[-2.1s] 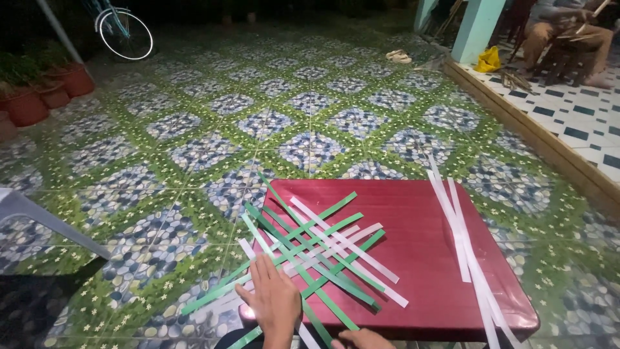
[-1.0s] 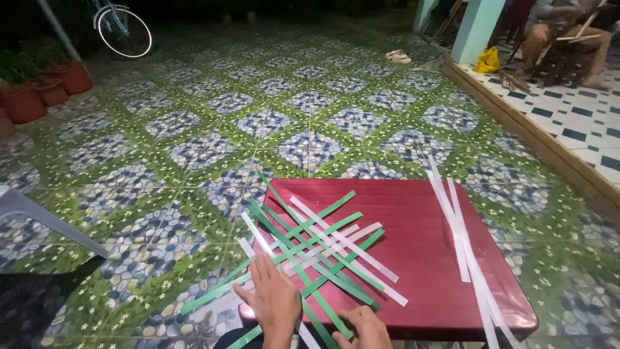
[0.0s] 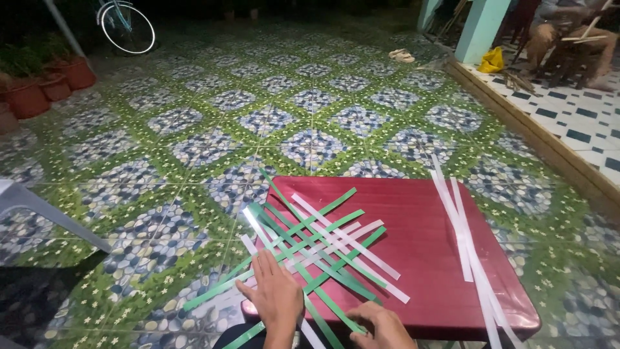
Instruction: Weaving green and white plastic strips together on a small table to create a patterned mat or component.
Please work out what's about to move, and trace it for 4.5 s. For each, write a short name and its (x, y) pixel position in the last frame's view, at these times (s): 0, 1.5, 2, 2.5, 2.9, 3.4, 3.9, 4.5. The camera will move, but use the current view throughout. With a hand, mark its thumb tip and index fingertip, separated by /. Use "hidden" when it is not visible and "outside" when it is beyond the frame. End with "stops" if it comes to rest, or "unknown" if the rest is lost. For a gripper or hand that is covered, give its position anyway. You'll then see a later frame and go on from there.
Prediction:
woven green and white strip lattice: (308, 253) (303, 252) (303, 252) (303, 253) (301, 253) (299, 251) (299, 252) (293, 250)
left hand: (282, 268)/(265, 249) (283, 268)/(265, 249) (283, 268)/(265, 249) (288, 268)/(264, 249) (285, 263)/(265, 250) (301, 260)/(266, 251) (297, 261)/(271, 248) (296, 263)/(270, 248)
right hand: (350, 336)/(345, 313) (322, 276)/(322, 275) (321, 267)/(330, 258) (325, 269)/(326, 262) (326, 275)/(313, 250) (325, 274)/(309, 247) (323, 277)/(295, 221) (317, 276)/(285, 222)

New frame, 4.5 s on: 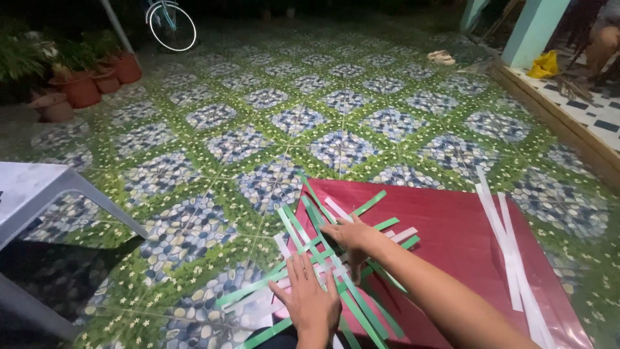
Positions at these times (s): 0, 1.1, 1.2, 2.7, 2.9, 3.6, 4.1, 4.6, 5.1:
right hand: (351, 286)/(319, 226) (357, 285)/(332, 243) (357, 285)/(333, 244) (389, 295)/(381, 280) (389, 295)/(382, 284) (393, 280)/(399, 287) (398, 267)/(403, 273) (400, 270)/(407, 283) (481, 276)/(499, 263)

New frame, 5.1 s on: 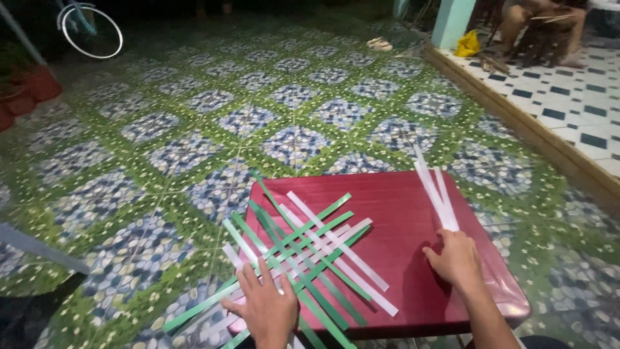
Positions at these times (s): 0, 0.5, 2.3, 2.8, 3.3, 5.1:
white plastic strip: (450, 229) (457, 243) hidden (468, 339) (534, 314) (423, 333)
right hand: (425, 248)/(439, 233) (452, 251)/(460, 246) unknown

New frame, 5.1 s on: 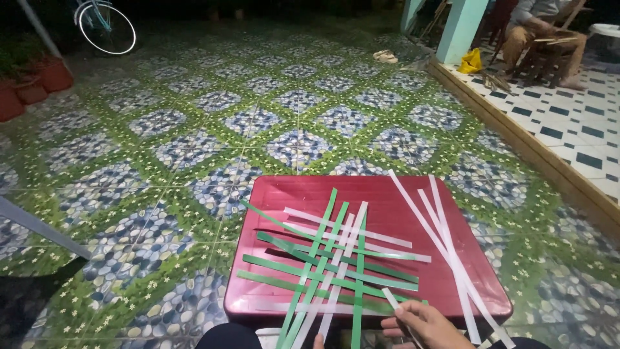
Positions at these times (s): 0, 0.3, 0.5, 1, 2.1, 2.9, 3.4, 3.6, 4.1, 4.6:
woven green and white strip lattice: hidden hidden hidden (320, 260) (318, 249) (312, 249) stops
white plastic strip: (407, 325) (370, 335) (368, 330) (363, 319) (395, 281) (397, 279) (426, 267) (426, 281) (423, 286) (421, 296)
right hand: (396, 304)/(393, 316) (375, 334)/(373, 338) unknown

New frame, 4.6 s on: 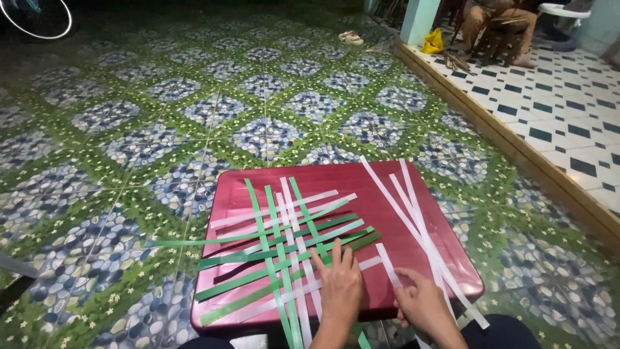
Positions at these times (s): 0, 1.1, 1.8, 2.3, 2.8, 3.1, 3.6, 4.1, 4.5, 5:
white plastic strip: (397, 284) (372, 297) (352, 290) (347, 290) (342, 289) (343, 288) (345, 287) (348, 293) (359, 303) (359, 303)
left hand: (349, 273)/(355, 267) (343, 267)/(349, 255) (324, 262)/(329, 261) (313, 258)/(313, 250) (313, 253)/(318, 255) (318, 258)/(320, 252) (317, 262)/(321, 246) (332, 258)/(336, 257) (332, 257)/(335, 266) (333, 260)/(334, 263)
right hand: (395, 286)/(392, 271) (375, 303)/(370, 288) (353, 298)/(347, 285) (349, 299)/(345, 284) (346, 296)/(340, 283) (345, 295)/(339, 282) (347, 294)/(344, 282) (345, 289)/(343, 285) (354, 248)/(355, 231) (348, 237)/(350, 233)

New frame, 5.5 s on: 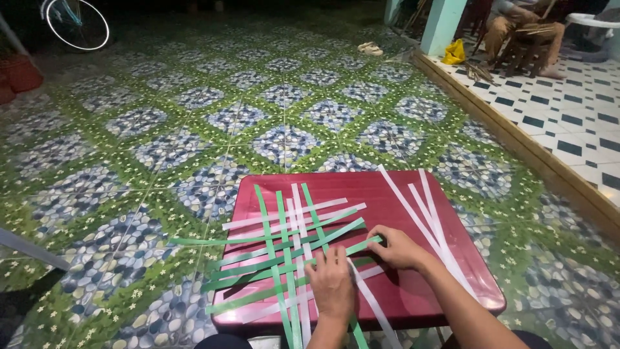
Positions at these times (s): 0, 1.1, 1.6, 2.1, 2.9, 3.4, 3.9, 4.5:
white plastic strip: (376, 309) (376, 309) (381, 311) (387, 313) (357, 300) stops
left hand: (336, 263)/(340, 250) (341, 259)/(325, 248) (334, 261)/(333, 254) (331, 263)/(333, 255) (333, 258)/(334, 252) (335, 258)/(333, 252) (331, 257)/(324, 242) (332, 257)/(318, 239)
right hand: (368, 243)/(368, 243) (387, 341)/(389, 322) unknown

